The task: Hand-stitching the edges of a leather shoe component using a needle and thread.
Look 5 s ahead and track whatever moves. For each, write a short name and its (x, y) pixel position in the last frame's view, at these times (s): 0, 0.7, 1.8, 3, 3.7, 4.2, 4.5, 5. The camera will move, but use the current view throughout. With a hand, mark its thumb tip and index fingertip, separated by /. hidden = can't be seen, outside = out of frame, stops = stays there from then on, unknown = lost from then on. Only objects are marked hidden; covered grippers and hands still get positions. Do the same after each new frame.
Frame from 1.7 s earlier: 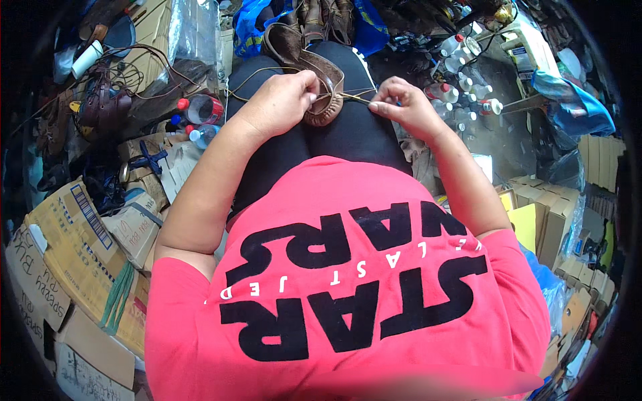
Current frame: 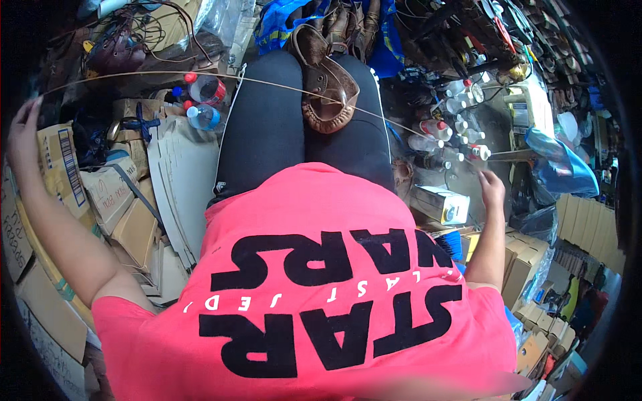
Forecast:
tan thread with needles: (319, 96) (362, 109) (354, 112) (341, 107) (338, 106) (339, 107) (349, 104) (361, 118)
right hand: (475, 173)/(476, 169) (376, 111)/(371, 103) (367, 124)/(359, 118) (419, 83)/(410, 100) (443, 108)/(437, 130) (444, 153)/(447, 141) (362, 109)/(370, 108) (385, 124)/(384, 120)

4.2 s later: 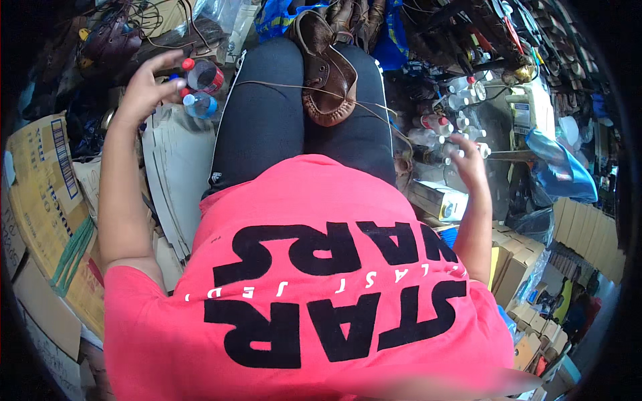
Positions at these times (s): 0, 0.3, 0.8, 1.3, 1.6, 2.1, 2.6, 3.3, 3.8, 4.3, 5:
tan thread with needles: (336, 97) (347, 94) (359, 109) (352, 102) (350, 101) (353, 102) (345, 98) stops
left hand: (187, 79)/(194, 59) (344, 85)/(345, 75) (347, 87)/(344, 83) (343, 90)/(349, 89) (345, 90)/(350, 90) (339, 96)/(351, 92) (327, 88)/(343, 81) (312, 92)/(323, 89) (312, 96)/(325, 93) (330, 89)/(338, 87) (329, 98)/(332, 89)
right hand: (443, 144)/(445, 132) (360, 99)/(368, 99) (386, 116)/(384, 111) (373, 110)/(367, 102) (367, 113)/(364, 104) (373, 107)/(360, 99) (357, 107)/(352, 97) (371, 108)/(354, 99) (366, 105)/(351, 99) (362, 106)/(347, 96) (346, 102)/(345, 98)

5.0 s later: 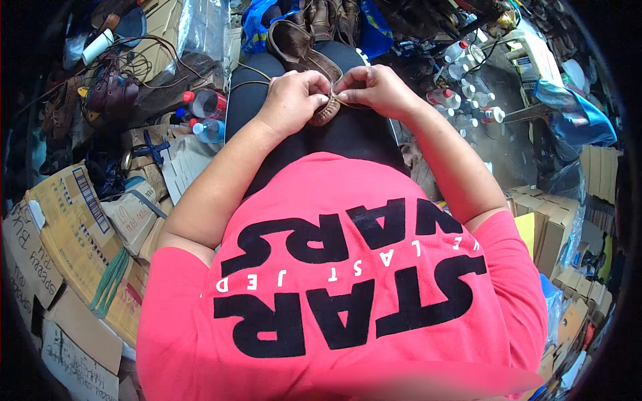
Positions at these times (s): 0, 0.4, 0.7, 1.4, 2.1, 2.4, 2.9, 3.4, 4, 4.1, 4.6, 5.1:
tan thread with needles: (335, 96) (340, 91) (350, 91) (330, 92) (323, 89) (321, 95) (345, 89) (345, 91) (343, 93) (342, 92) (338, 98) (317, 96)
left hand: (322, 96)/(322, 87) (310, 96)/(309, 92) (322, 92)/(322, 89) (273, 108)/(280, 103) (163, 114)/(162, 109) (114, 105)/(110, 96) (328, 84)/(324, 77) (331, 88)/(332, 85) (330, 88)/(335, 87) (328, 91)/(338, 87) (320, 99)/(336, 91) (256, 121)/(250, 123)
right hand: (339, 95)/(337, 92) (360, 96)/(362, 91) (383, 87)/(387, 84) (371, 95)/(371, 93) (424, 112)/(425, 110) (466, 135)/(462, 131) (360, 88)/(353, 80) (357, 93)/(355, 87) (352, 97)/(348, 90) (353, 99)/(348, 91) (356, 98)/(346, 96) (480, 64)/(466, 70)

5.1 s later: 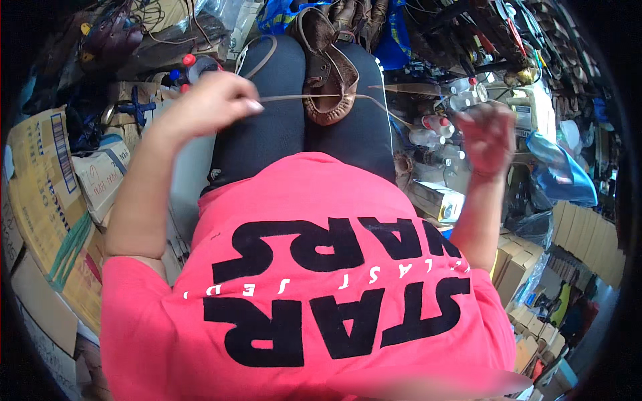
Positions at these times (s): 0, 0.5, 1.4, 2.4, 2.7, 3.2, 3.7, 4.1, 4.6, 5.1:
brown leather shoe upper: (327, 73) (327, 73) (320, 52) (335, 55) (332, 63) (336, 73) (334, 79) (333, 78) stops
tan thread with needles: (327, 95) (338, 93) (330, 85) (330, 85) (356, 89) (369, 108) (358, 110) (360, 108) (356, 106) (353, 105)
left hand: (257, 105)/(249, 105) (215, 14)/(204, 43) (278, 31)/(261, 20) (310, 65)/(318, 43) (335, 121)/(336, 101) (350, 92)/(353, 83) (356, 94)/(349, 86) (357, 92)/(360, 91) (352, 93)/(358, 92) (351, 93)/(358, 92)
right hand: (494, 110)/(479, 111) (436, 153)/(446, 165) (346, 95)/(358, 79) (350, 91)/(354, 101) (375, 80)/(372, 79) (406, 91)/(420, 96) (368, 125)/(379, 128) (383, 118)/(378, 108) (374, 118)/(368, 105) (367, 114)/(365, 104)

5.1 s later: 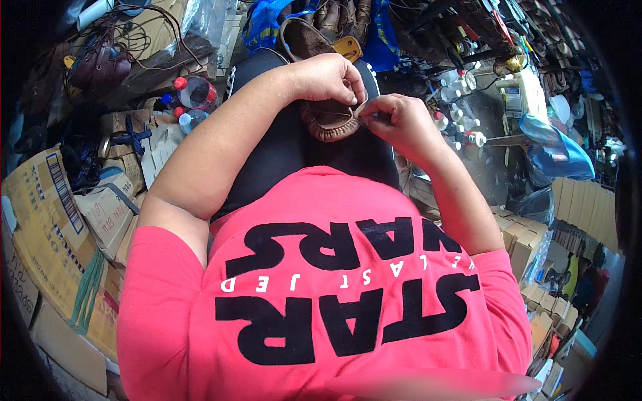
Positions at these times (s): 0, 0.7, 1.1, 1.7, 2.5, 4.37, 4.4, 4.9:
tan thread with needles: (353, 113) (350, 112) (344, 114) (341, 115) (340, 113) (336, 105) (336, 105) (340, 109)
left hand: (351, 103)/(358, 101) (340, 113)/(351, 106) (308, 100)/(325, 89) (312, 119)/(321, 114) (309, 119)/(321, 114) (331, 110)/(327, 102) (331, 110)/(328, 103) (307, 110)/(310, 107)
right hand: (369, 123)/(366, 113) (361, 118)/(356, 111) (373, 129)/(360, 116) (376, 121)/(358, 114) (378, 129)/(357, 118) (353, 117)/(347, 107) (353, 117)/(347, 106) (365, 115)/(369, 113)

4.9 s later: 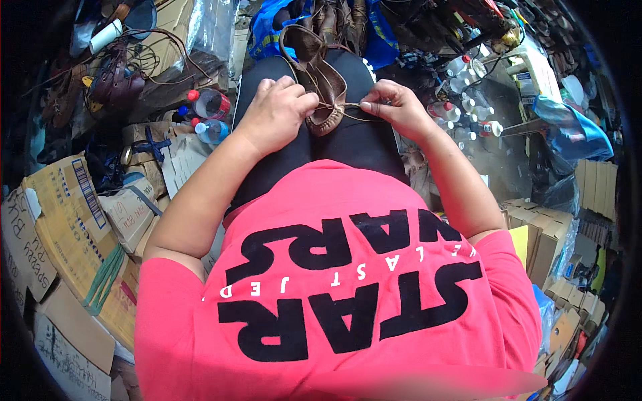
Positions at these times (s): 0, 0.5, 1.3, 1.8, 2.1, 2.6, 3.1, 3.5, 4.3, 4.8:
brown leather shoe upper: (320, 82) (325, 79) (301, 86) (315, 81) stops
tan thread with needles: (341, 105) (359, 97) (339, 103) (321, 90) (300, 99) (324, 102) (334, 100) (346, 99) (346, 104) (335, 102)
left hand: (306, 107)/(309, 104) (330, 105)/(329, 103) (266, 121)/(270, 117) (313, 109)/(319, 103) (229, 103)/(233, 98) (224, 122)/(221, 113) (282, 93)/(291, 71) (331, 97)/(333, 92) (329, 105)/(344, 102) (321, 101)/(321, 80)
right hand: (364, 107)/(368, 105) (386, 78)/(390, 74) (423, 104)/(422, 102) (333, 96)/(336, 83) (337, 104)/(340, 90) (430, 122)/(424, 117) (417, 130)/(406, 122) (365, 95)/(359, 90) (366, 108)/(351, 105) (357, 107)/(356, 107)

